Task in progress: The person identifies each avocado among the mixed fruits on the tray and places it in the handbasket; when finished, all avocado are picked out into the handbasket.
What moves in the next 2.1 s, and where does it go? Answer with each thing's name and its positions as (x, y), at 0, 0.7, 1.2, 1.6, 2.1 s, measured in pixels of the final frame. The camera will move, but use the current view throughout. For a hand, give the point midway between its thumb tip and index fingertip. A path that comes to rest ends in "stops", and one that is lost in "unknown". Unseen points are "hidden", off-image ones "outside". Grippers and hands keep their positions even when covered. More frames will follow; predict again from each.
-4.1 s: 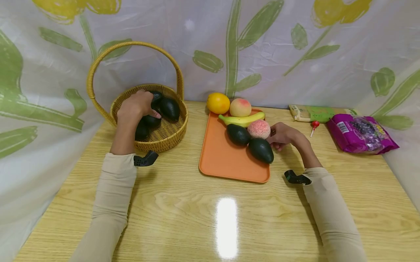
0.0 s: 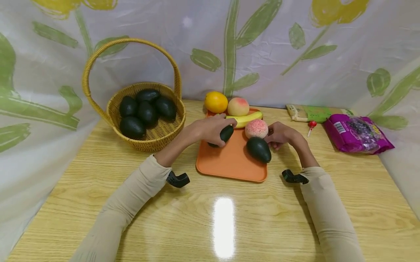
dark green avocado: (222, 135) (221, 122) (199, 107) (172, 107) (172, 116)
left hand: (225, 136) (226, 122) (206, 105) (179, 104) (178, 114)

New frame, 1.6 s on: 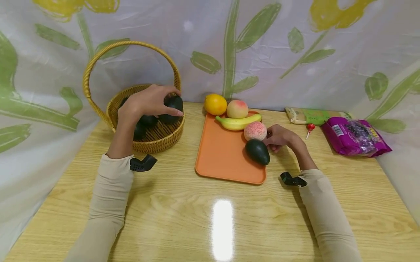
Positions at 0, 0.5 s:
dark green avocado: (171, 109) (172, 118)
left hand: (179, 106) (177, 116)

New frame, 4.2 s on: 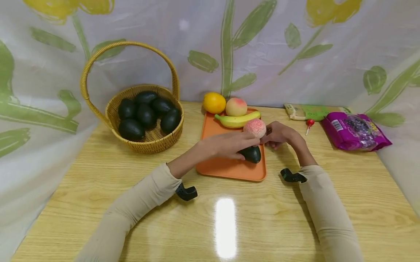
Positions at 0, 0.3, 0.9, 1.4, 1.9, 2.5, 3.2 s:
dark green avocado: (250, 151) (246, 151) (246, 145) (242, 139) (218, 119) (160, 116) (149, 131)
left hand: (246, 153) (246, 154) (248, 150) (244, 144) (222, 120) (167, 110) (152, 124)

